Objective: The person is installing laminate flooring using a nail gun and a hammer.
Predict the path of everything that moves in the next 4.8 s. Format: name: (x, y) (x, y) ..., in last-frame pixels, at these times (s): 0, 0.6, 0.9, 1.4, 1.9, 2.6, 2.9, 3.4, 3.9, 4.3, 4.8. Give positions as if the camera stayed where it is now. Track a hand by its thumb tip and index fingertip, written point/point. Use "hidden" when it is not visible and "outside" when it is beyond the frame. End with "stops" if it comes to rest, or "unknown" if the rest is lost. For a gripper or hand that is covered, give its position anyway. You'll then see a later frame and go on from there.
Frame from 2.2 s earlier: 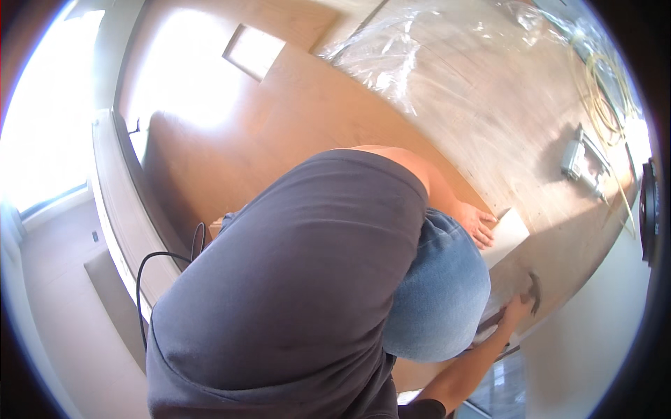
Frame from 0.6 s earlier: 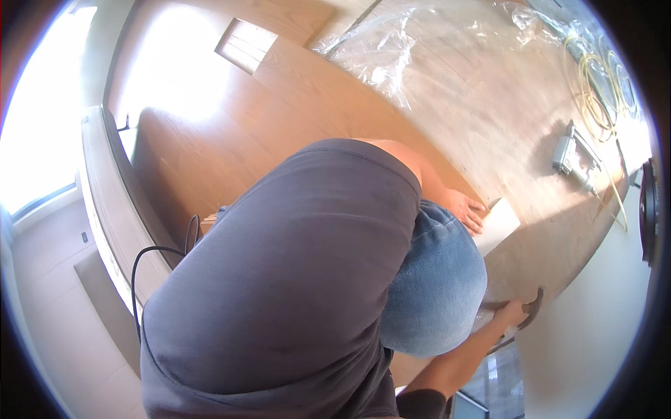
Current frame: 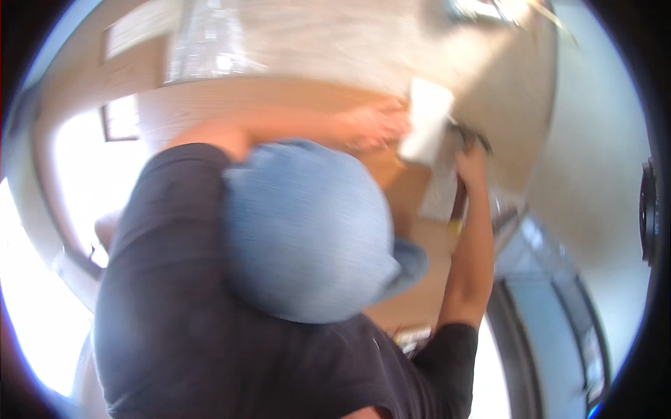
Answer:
claw hammer: (468, 157) (497, 189) (490, 173) (491, 181) (460, 163) (487, 175) (497, 182) (449, 163) (463, 164) (466, 166) (493, 176)
wood laminate floor plank: (267, 105) (268, 103) (268, 101) (268, 101) (267, 102) (266, 103) (266, 99) (261, 100) (261, 100) (255, 99) (248, 97)
right hand: (459, 157)/(459, 157) (483, 169)/(483, 169) (481, 169)/(483, 167) (488, 166)/(489, 166) (475, 164)/(474, 162) (491, 161)/(491, 160) (493, 166)/(491, 166) (446, 160)/(448, 158) (463, 165)/(464, 155) (464, 164)/(464, 160) (487, 166)/(488, 162)

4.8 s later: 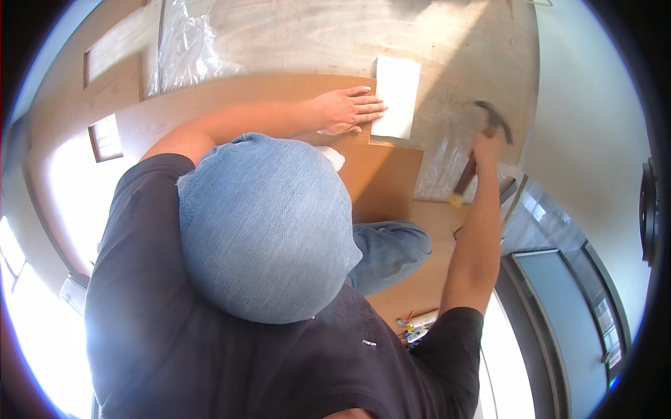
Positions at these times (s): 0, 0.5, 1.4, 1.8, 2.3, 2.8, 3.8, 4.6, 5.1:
claw hammer: (483, 146) (479, 133) (435, 132) (430, 138) (451, 141) (474, 153) (429, 134) (423, 133) (442, 135)
white tapping block: (396, 89) (396, 85) (389, 95) (383, 96) (383, 96) (383, 95) (378, 94) stops
right hand: (475, 136)/(476, 132) (465, 122)/(466, 119) (436, 127)/(435, 126) (424, 134)/(426, 129) (447, 141)/(446, 139) (462, 140)/(464, 140) (439, 131)/(440, 131) (423, 129)/(424, 134) (441, 132)/(440, 130)

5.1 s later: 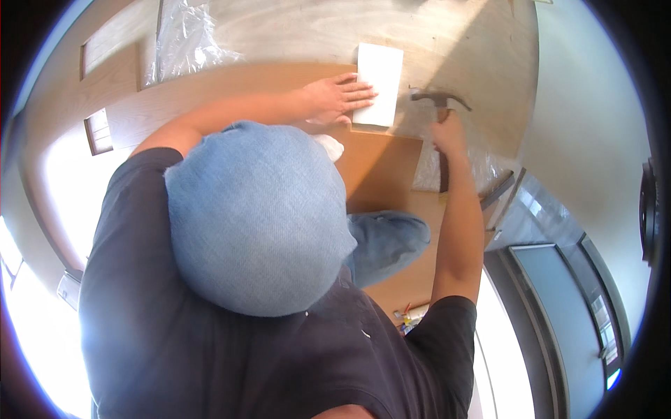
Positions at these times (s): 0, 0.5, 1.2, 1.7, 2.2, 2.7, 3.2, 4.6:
claw hammer: (442, 127) (474, 144) (446, 133) (469, 137) (453, 209) (431, 233) (433, 230) (480, 140)
white tapping block: (377, 85) (377, 84) (376, 83) (372, 83) (370, 82) (367, 85) (390, 62) (387, 94)
right hand: (442, 124)/(441, 122) (457, 130)/(455, 132) (436, 132)/(438, 127) (451, 122)/(449, 123) (445, 196)/(450, 197) (431, 223)/(432, 226) (431, 221)/(433, 222) (473, 131)/(472, 133)

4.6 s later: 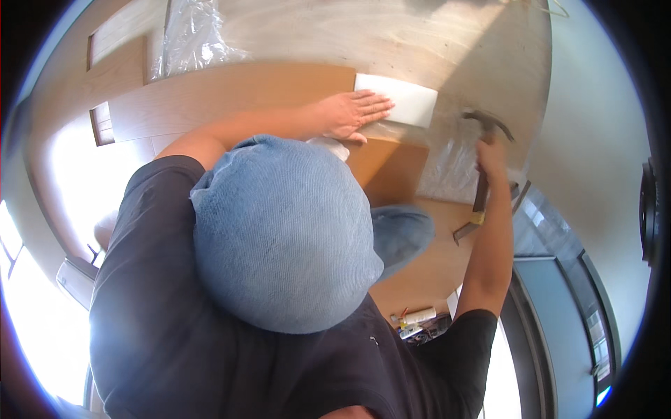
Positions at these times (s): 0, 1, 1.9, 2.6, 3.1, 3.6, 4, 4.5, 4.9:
claw hammer: (486, 151) (456, 149) (453, 137) (491, 156) (499, 164) (499, 157) (498, 154) (457, 142) (471, 144)
white tapping block: (395, 100) (394, 98) (396, 94) (398, 94) (382, 94) (384, 94) (384, 94) (388, 95) (390, 94)
left hand: (365, 140)/(388, 108) (348, 140)/(373, 106) (376, 121)/(394, 107) (375, 116)/(400, 100) (364, 113)/(387, 97) stops
right hand: (480, 141)/(479, 143) (489, 147)/(490, 147) (445, 132)/(445, 134) (479, 142)/(481, 142) (484, 146)/(484, 145) (490, 140)/(487, 141) (486, 133)/(484, 134) (476, 134)/(475, 135) (483, 132)/(484, 134)

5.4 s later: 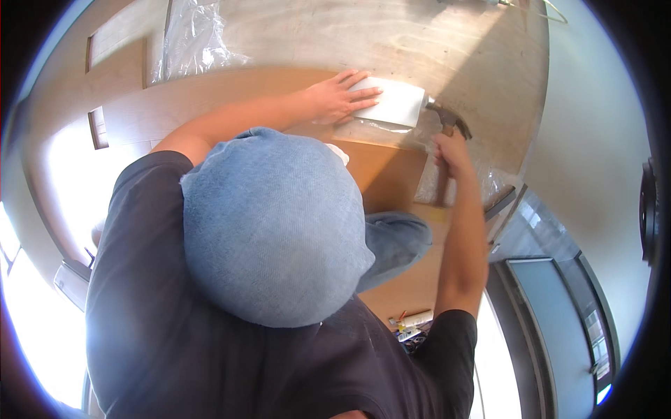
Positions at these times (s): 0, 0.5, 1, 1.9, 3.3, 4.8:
claw hammer: (446, 145) (478, 151) (496, 164) (494, 162) (479, 151) (491, 159)
white tapping block: (385, 99) (386, 100) (385, 100) (372, 97) (369, 95) (367, 95)
right hand: (462, 140)/(462, 142) (469, 146)/(469, 145) (476, 141)/(474, 137) (482, 141)/(481, 142) (470, 144)/(471, 145) (482, 135)/(483, 138)

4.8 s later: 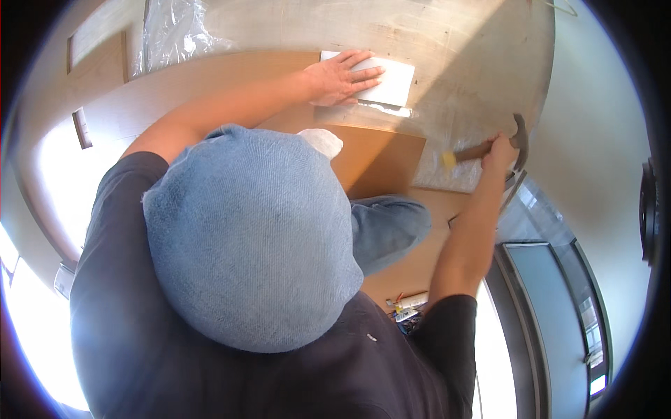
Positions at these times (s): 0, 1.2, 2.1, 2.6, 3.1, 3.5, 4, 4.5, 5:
claw hammer: (496, 148) (444, 139) (456, 117) (453, 111) (463, 123) (456, 120) (477, 126) (473, 135) (488, 140)
wood laminate floor plank: (196, 86) (198, 86) (185, 86) (187, 83) (188, 79) (187, 78) (184, 80) (181, 92) (184, 96)
left hand: (357, 100)/(378, 80) (349, 97)/(370, 77) (369, 97)/(391, 73) (363, 96)/(386, 78) (359, 98)/(383, 79) (357, 99)/(381, 81) (353, 99)/(377, 81) (343, 95)/(370, 77) (343, 96)/(368, 76)
right hand: (488, 122)/(489, 126) (432, 126)/(434, 128) (447, 117)/(450, 122) (446, 119)/(451, 116) (452, 126)/(456, 128) (448, 123)/(451, 123) (465, 125)/(467, 125) (457, 127)/(460, 133) (470, 119)/(472, 124)

